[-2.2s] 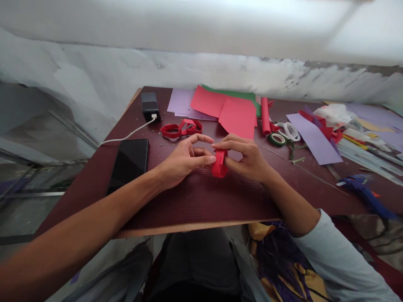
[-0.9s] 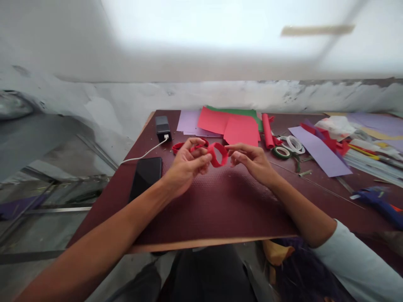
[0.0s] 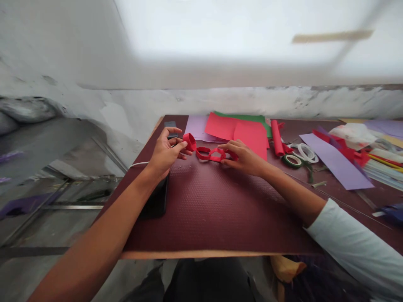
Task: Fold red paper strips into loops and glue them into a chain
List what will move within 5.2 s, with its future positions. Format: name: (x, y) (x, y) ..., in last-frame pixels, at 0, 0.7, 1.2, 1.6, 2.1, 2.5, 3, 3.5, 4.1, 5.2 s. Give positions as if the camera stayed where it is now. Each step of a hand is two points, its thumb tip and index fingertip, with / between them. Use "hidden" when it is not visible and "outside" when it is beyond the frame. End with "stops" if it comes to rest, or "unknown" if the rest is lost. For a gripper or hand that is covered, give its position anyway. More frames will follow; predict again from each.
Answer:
single red paper loop: (190, 143) (215, 175) (222, 170) (219, 169) (199, 156) (198, 160) (208, 176) (210, 169) (209, 161) (205, 156)
red paper loop chain: (211, 154) (219, 156) (219, 155) (216, 155) (217, 155) (218, 156) (222, 164) stops
left hand: (191, 143)/(180, 133) (217, 167)/(212, 155) (217, 172)/(213, 158) (217, 169)/(211, 162) (198, 153)/(193, 150) (197, 155)/(193, 151) (209, 168)/(205, 168) (213, 163)/(205, 161) (213, 163)/(206, 153) (207, 159)/(203, 150)
right hand: (220, 161)/(216, 150) (218, 170)/(211, 166) (223, 161)/(217, 163) (222, 160)/(217, 163) (219, 160)/(218, 146) (223, 158)/(219, 149) (224, 165)/(220, 155) (226, 176)/(226, 174) (225, 175)/(224, 178) (224, 162)/(220, 159)

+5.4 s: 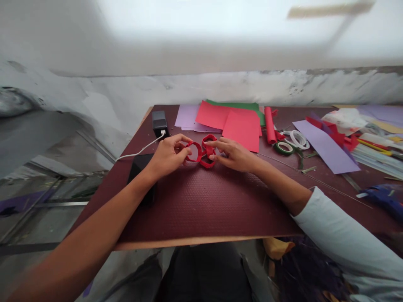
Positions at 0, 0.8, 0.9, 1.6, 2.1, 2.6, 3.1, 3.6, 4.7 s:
single red paper loop: (193, 153) (194, 159) (194, 161) (193, 165) (197, 167) (203, 164) (207, 160) (203, 156) (208, 158)
left hand: (192, 150)/(193, 145) (195, 152)/(192, 155) (196, 155)/(192, 157) (190, 159)/(188, 161) (192, 159)/(192, 163) (199, 156)/(199, 159) (206, 154)/(200, 155) (208, 151)/(198, 154) (204, 160)/(197, 143)
right hand: (210, 157)/(205, 146) (220, 142)/(217, 140) (219, 141)/(216, 136) (214, 158)/(209, 156) (203, 158)/(203, 154) (205, 155)/(205, 156) (207, 150)/(206, 150) (210, 150)/(208, 145) (212, 169)/(203, 149)

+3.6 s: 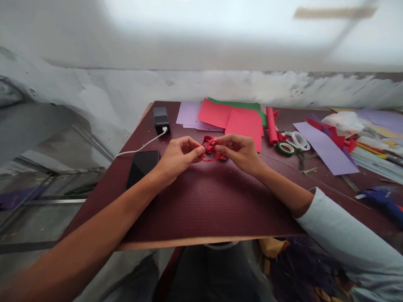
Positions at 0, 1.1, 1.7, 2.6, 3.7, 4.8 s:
single red paper loop: (208, 154) (211, 157) (201, 160) (187, 146) (187, 144) hidden
red paper loop chain: (213, 145) (213, 145) (213, 145) (219, 144) (224, 144) (209, 133)
left hand: (213, 149)/(202, 152) (209, 158)/(201, 140) (198, 158)/(202, 143) (186, 139)/(186, 141) (201, 154)/(203, 130) (202, 138)/(201, 139)
right hand: (214, 148)/(213, 143) (215, 167)/(207, 147) (207, 175)/(200, 150) (218, 156)/(216, 132) (231, 156)/(223, 141) unknown

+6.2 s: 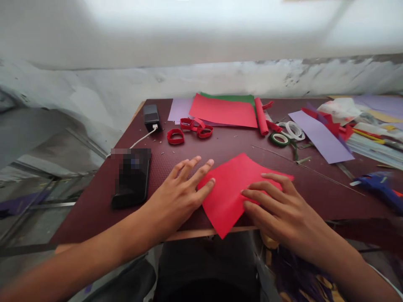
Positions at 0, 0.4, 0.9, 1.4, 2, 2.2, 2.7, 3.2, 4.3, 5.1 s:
red paper sheet: (238, 190) (239, 188) (240, 179) (235, 184) (232, 181) (228, 180) (226, 181) (228, 180) (224, 183) (229, 178)
left hand: (198, 195)/(212, 184) (211, 216)/(215, 211) (151, 165)/(139, 151) (184, 184)/(178, 155) (206, 188)/(210, 191) (200, 191)/(210, 180) (253, 244)/(239, 195) (254, 233)/(235, 189) (235, 213)/(236, 188) (255, 232)/(237, 187)
right hand: (250, 208)/(245, 209) (241, 214)/(233, 213) (250, 204)/(241, 200) (247, 208)/(235, 203) (272, 188)/(264, 190) (266, 181)/(264, 184) (252, 174)/(250, 176) (252, 173)/(251, 168) (252, 173)/(247, 166) (243, 186)/(237, 179)

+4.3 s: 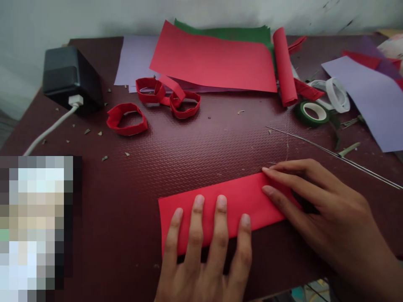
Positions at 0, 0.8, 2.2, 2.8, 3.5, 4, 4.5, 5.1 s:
red paper sheet: (224, 211) (231, 207) (226, 201) (236, 211) (231, 207) (234, 217) (229, 211) outside
left hand: (242, 258)/(245, 218) outside/(246, 216) outside/(194, 284) outside/(218, 241) outside/(213, 241) outside/(216, 244) outside/(222, 233) outside/(241, 293)
right hand: (271, 186)/(263, 174) (261, 223)/(249, 211) (255, 212)/(238, 195) (225, 226)/(217, 209) (311, 209)/(292, 189) (293, 259)/(281, 223) (282, 257)/(278, 242) unknown

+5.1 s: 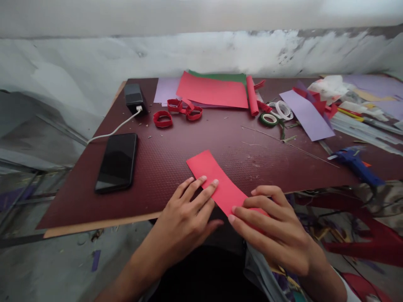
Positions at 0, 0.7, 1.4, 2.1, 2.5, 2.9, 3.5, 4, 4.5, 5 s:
red paper sheet: (225, 191) (217, 195) (219, 200) (195, 143) (195, 146) (195, 143) (195, 148) stops
left hand: (221, 216)/(219, 193) (214, 221)/(214, 193) (217, 199)/(210, 170) (189, 149)/(192, 152) (189, 156)/(192, 160) (181, 150)/(196, 142) (193, 166)/(197, 149) (185, 167)/(198, 155) stops
right hand: (243, 220)/(230, 220) (234, 212)/(222, 212) (222, 171)/(217, 170) (221, 118)/(214, 113) (211, 148)/(210, 152) (214, 141)/(211, 144) (212, 141)/(208, 140) stops

